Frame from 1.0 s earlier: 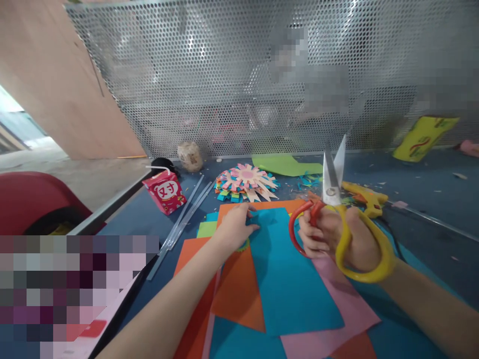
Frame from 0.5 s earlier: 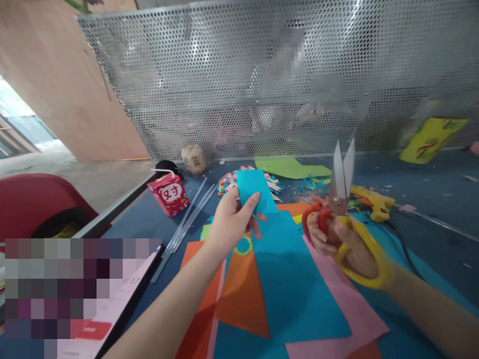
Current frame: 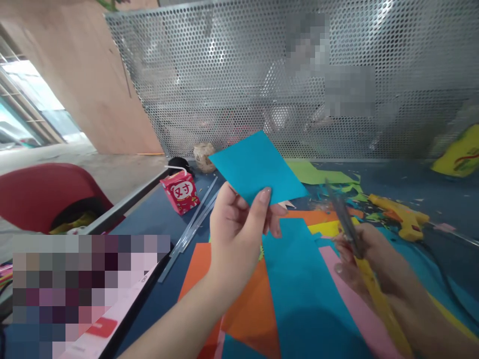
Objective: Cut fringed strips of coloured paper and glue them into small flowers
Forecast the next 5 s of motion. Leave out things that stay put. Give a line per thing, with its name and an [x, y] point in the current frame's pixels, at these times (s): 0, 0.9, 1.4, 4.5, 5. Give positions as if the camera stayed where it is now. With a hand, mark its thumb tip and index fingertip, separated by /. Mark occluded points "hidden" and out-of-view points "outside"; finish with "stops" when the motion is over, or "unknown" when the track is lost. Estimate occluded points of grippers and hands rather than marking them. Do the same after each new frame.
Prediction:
scissors with red and yellow handles: [357, 253] [353, 266] hidden hidden hidden
small blue paper square: [257, 171] [290, 184] [293, 184] [297, 180] [293, 181]
left hand: [269, 188]/[264, 196] [298, 208]/[290, 218] [295, 208]/[287, 216] stops

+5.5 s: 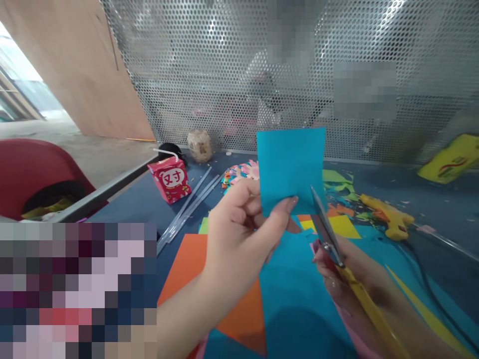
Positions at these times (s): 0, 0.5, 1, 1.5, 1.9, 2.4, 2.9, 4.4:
scissors with red and yellow handles: hidden [336, 261] [334, 259] [338, 260] [337, 258] [341, 258] [346, 258] [355, 254]
small blue paper square: [292, 172] [285, 173] [286, 177] [290, 182] [290, 180] [301, 188] [310, 201] [315, 210]
left hand: [295, 195]/[280, 209] [294, 194]/[278, 208] [292, 192]/[279, 211] [300, 200]/[284, 220] [301, 198]/[280, 217] [307, 204]/[285, 224] [318, 217]/[289, 234] [324, 226]/[298, 240]

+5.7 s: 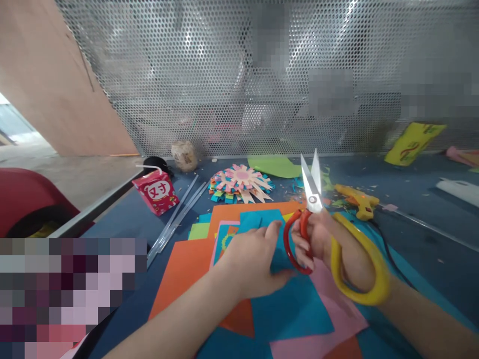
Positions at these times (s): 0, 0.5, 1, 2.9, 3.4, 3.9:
left hand: [291, 272]/[279, 224] [266, 257]/[272, 217] [273, 255]/[281, 222] [269, 251]/[282, 216] [296, 264]/[293, 212] [288, 253]/[284, 204]
right hand: [317, 209]/[304, 238] [308, 211]/[297, 236] [310, 211]/[306, 245] [315, 212]/[300, 231] [320, 206]/[305, 228] [316, 206]/[302, 226]

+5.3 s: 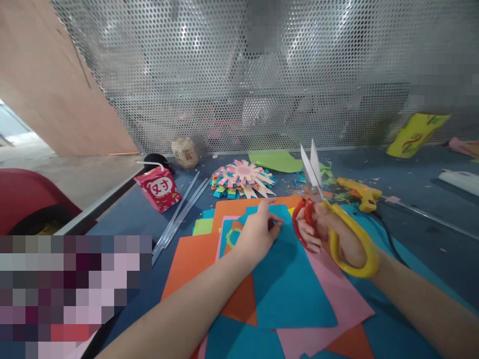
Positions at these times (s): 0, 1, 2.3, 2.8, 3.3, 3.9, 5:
scissors with red and yellow handles: [320, 202] [322, 204] hidden hidden [347, 200] [336, 212] [339, 204]
narrow blue paper strip: hidden hidden hidden hidden hidden [293, 231] [268, 191]
left hand: [279, 225]/[278, 203] [279, 222]/[275, 208] [272, 206]/[254, 195] [268, 199]/[251, 195] [275, 207]/[262, 203] [290, 224]/[295, 231] [282, 203]/[271, 210]

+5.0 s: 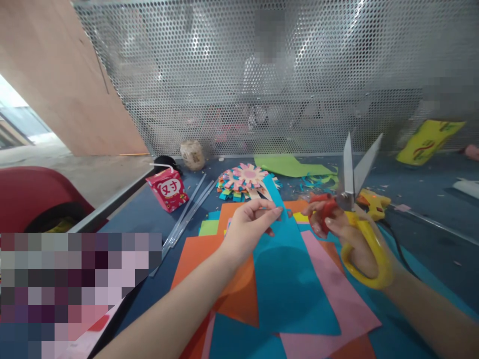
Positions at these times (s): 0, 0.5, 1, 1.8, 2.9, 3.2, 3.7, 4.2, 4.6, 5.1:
scissors with red and yellow handles: [347, 210] [315, 224] [308, 230] stops
narrow blue paper strip: [275, 194] [262, 185] [255, 184] [257, 186] [258, 185] [258, 185] [260, 187] [258, 184] stops
left hand: [289, 207]/[278, 214] [276, 195]/[267, 202] [267, 192]/[259, 201] [267, 194]/[260, 202] [268, 195]/[261, 201] [270, 195]/[262, 201] [269, 195]/[262, 202] [270, 194]/[262, 199] stops
right hand: [320, 215]/[316, 210] [299, 235]/[308, 231] [294, 238]/[305, 241] [290, 242]/[302, 244] [293, 242]/[303, 245] [293, 242]/[303, 244] [293, 243]/[303, 245] [294, 242]/[306, 245] [291, 242]/[308, 245] [291, 242]/[310, 245]

